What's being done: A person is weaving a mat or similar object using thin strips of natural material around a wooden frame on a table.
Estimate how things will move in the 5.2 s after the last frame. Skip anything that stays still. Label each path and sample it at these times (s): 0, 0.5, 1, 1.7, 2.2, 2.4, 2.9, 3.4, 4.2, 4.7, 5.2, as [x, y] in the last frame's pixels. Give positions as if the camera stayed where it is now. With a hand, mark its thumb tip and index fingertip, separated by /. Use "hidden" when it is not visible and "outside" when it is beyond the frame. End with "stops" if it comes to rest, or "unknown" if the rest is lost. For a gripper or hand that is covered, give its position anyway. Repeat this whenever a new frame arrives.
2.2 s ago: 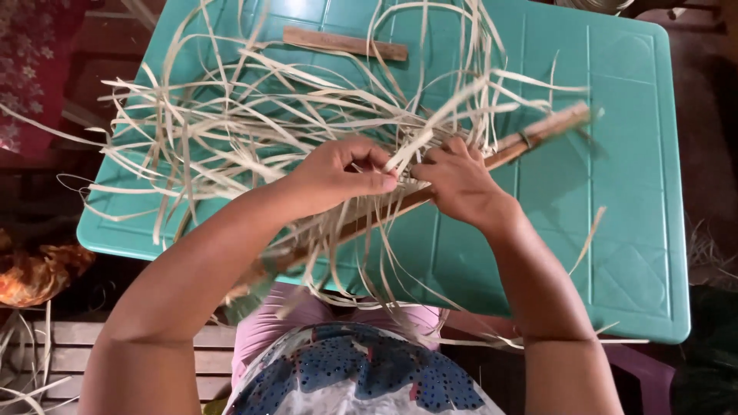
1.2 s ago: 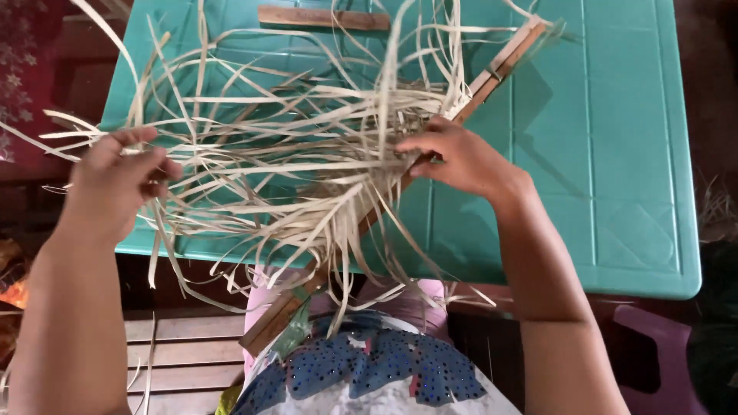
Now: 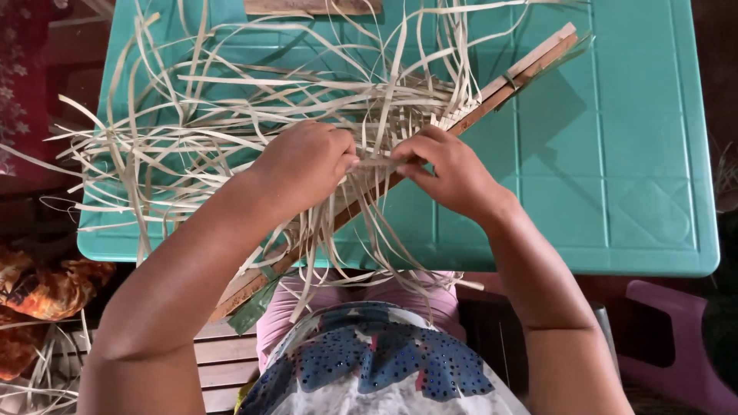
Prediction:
left hand: [353, 159]/[340, 164] [355, 168]/[349, 170] [347, 164]/[344, 170] [353, 161]/[333, 173] [352, 158]/[346, 174] [356, 160]/[353, 173] [356, 162]/[350, 175] [356, 164]/[336, 176] [367, 164]/[353, 174] [365, 160]/[349, 168] [368, 157]/[345, 166]
right hand: [396, 172]/[396, 156] [386, 164]/[386, 157] [369, 154]/[379, 145] [343, 235]/[345, 235] [363, 190]/[368, 183] [358, 196]/[373, 194] [367, 203]/[380, 198] [420, 101]/[402, 105] [367, 203]/[371, 191] [387, 194]/[390, 188] [401, 125]/[399, 138]

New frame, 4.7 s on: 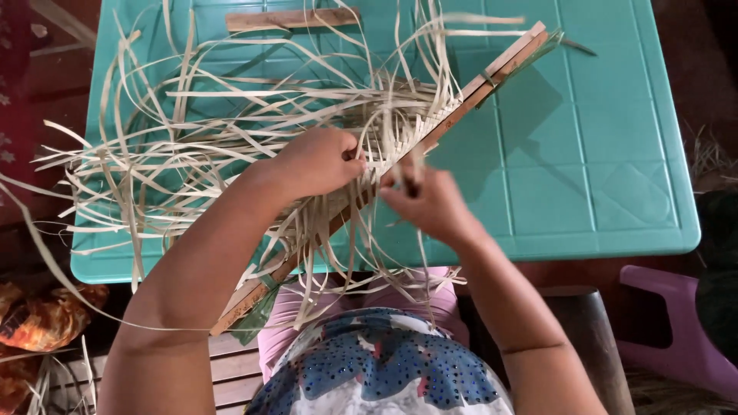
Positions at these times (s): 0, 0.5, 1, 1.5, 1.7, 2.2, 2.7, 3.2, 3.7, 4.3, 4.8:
left hand: [357, 161]/[342, 171] [360, 159]/[338, 169] [367, 163]/[337, 172] [372, 156]/[339, 168] [373, 157]/[344, 165] [378, 149]/[352, 165] [375, 166]/[350, 170] [374, 163]/[346, 172] [380, 162]/[359, 167] [389, 164]/[360, 167] [387, 174]/[370, 154]
right hand: [380, 192]/[383, 187] [389, 125]/[388, 137] [376, 152]/[387, 170] [366, 198]/[381, 198] [423, 181]/[442, 180] [388, 190]/[387, 190] [412, 119]/[413, 117] [390, 151]/[394, 140] [429, 207]/[420, 180] [392, 239]/[391, 181] [538, 152]/[562, 128]

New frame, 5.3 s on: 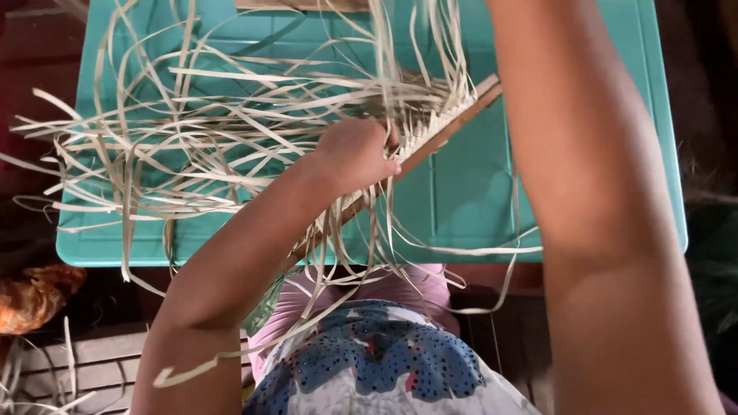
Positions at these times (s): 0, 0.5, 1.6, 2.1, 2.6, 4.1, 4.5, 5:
left hand: [396, 168]/[386, 151] [400, 167]/[388, 134] [417, 108]/[409, 134] [402, 144]/[404, 145] [331, 241]/[310, 261] [373, 148]/[367, 142] [368, 153]/[363, 156] [373, 160]/[372, 164]
right hand: [407, 109]/[409, 89] [405, 155]/[413, 150] [432, 37]/[395, 90] [410, 14]/[439, 72] [403, 166]/[406, 158] [411, 144]/[409, 141] [409, 147]/[406, 140] [408, 152]/[417, 153]

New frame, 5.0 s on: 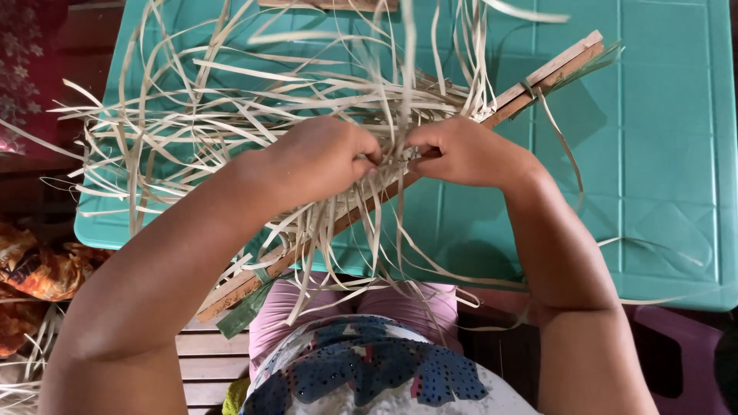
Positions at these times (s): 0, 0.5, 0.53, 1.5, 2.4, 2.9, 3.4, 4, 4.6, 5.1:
left hand: [368, 172]/[368, 176] [364, 160]/[358, 165] [365, 160]/[357, 163] [360, 160]/[344, 178] [370, 157]/[351, 173] [373, 153]/[350, 169] [373, 163]/[363, 167] [383, 161]/[362, 173] [390, 159]/[358, 167] [392, 154]/[361, 167]
right hand: [407, 166]/[418, 168] [411, 164]/[412, 161] [415, 162]/[408, 155] [373, 199]/[380, 197] [368, 200]/[380, 196] [394, 193]/[397, 201] [418, 106]/[409, 111] [378, 197]/[381, 195] [389, 200]/[386, 205] [392, 192]/[396, 189]

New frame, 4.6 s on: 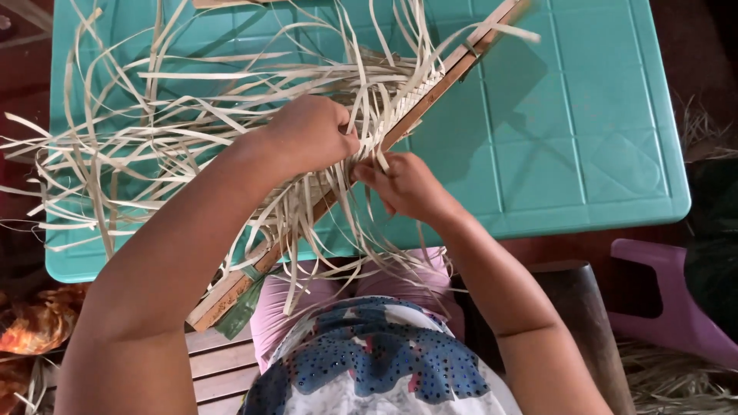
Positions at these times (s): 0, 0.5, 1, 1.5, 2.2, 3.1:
left hand: [354, 135]/[325, 148] [355, 130]/[328, 148] [352, 141]/[335, 150] [355, 138]/[326, 154] [363, 123]/[339, 143] [373, 133]/[345, 146]
right hand: [361, 176]/[359, 182] [362, 167]/[365, 164] [408, 54]/[398, 55] [363, 161]/[374, 171] [376, 165]/[377, 162] [379, 116]/[380, 113]

